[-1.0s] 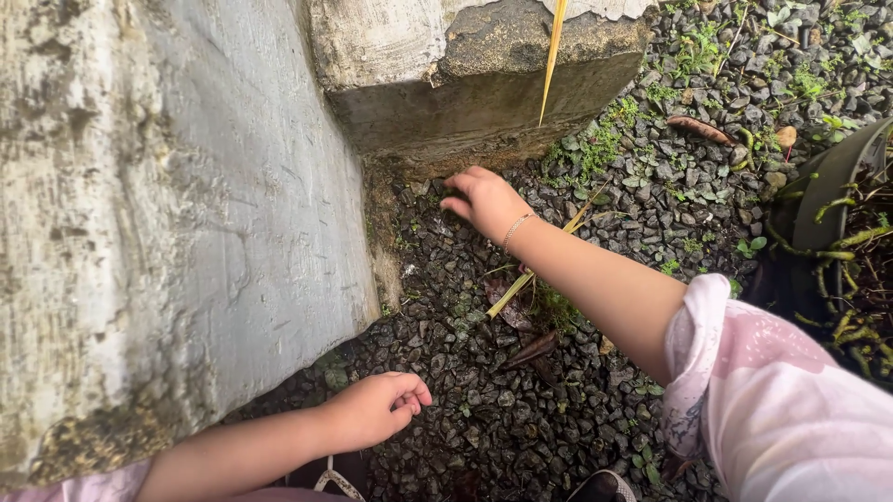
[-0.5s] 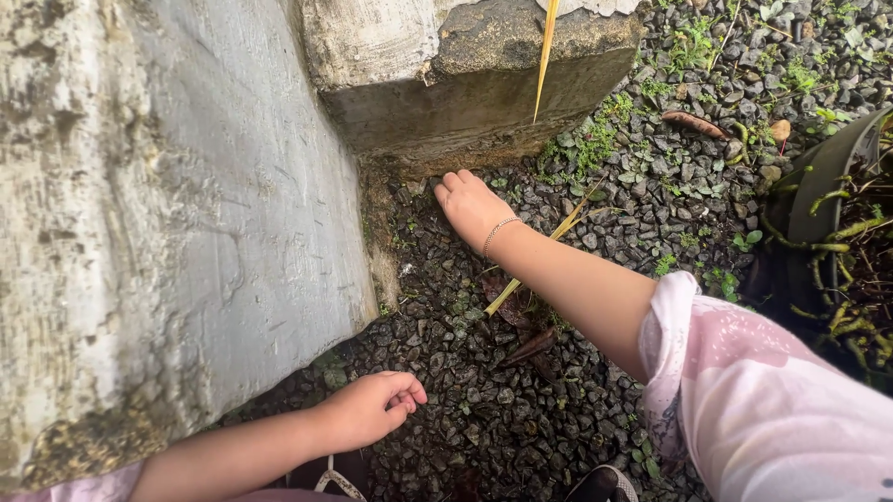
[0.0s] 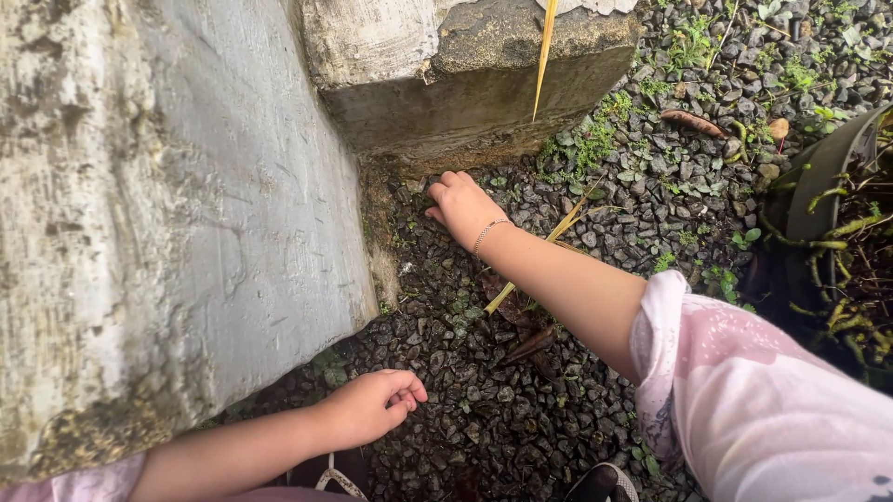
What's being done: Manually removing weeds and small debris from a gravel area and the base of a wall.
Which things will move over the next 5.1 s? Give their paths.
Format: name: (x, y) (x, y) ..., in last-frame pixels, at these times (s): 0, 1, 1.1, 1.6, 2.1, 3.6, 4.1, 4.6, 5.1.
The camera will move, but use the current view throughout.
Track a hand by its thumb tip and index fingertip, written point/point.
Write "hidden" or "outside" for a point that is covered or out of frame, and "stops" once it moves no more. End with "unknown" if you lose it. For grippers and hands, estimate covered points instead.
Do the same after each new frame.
small reddish-purple leaf: hidden hidden hidden hidden hidden (570, 131) (579, 146) (638, 133) (574, 300)
right hand: (427, 210)/(433, 198) (552, 268)/(542, 266) (570, 284)/(554, 272) (517, 201)/(516, 190) (523, 201)/(519, 197) (565, 136)/(569, 129) (572, 142)/(579, 134) (624, 142)/(624, 142) (598, 280)/(568, 263)

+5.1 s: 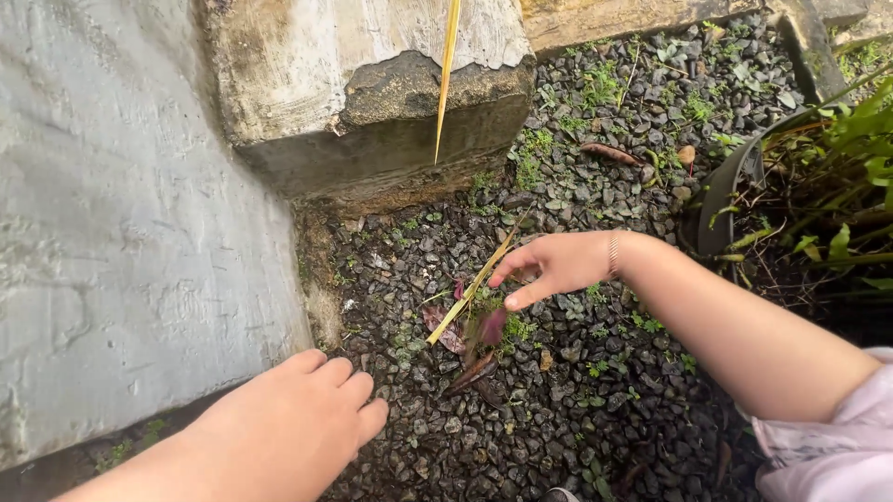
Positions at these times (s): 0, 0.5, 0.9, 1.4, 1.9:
small reddish-purple leaf: (491, 326) (476, 406) stops
small green weed sprig: (483, 190) (478, 187) (478, 195) (495, 213) hidden
left hand: (332, 451)/(363, 420) (341, 471)/(343, 442) (334, 481)/(339, 447) (330, 482)/(353, 433) (314, 431)/(351, 407)
right hand: (506, 305)/(489, 290) (469, 185)/(484, 184) (475, 190)/(483, 202) (500, 219)/(498, 214) (479, 210)/(473, 180)

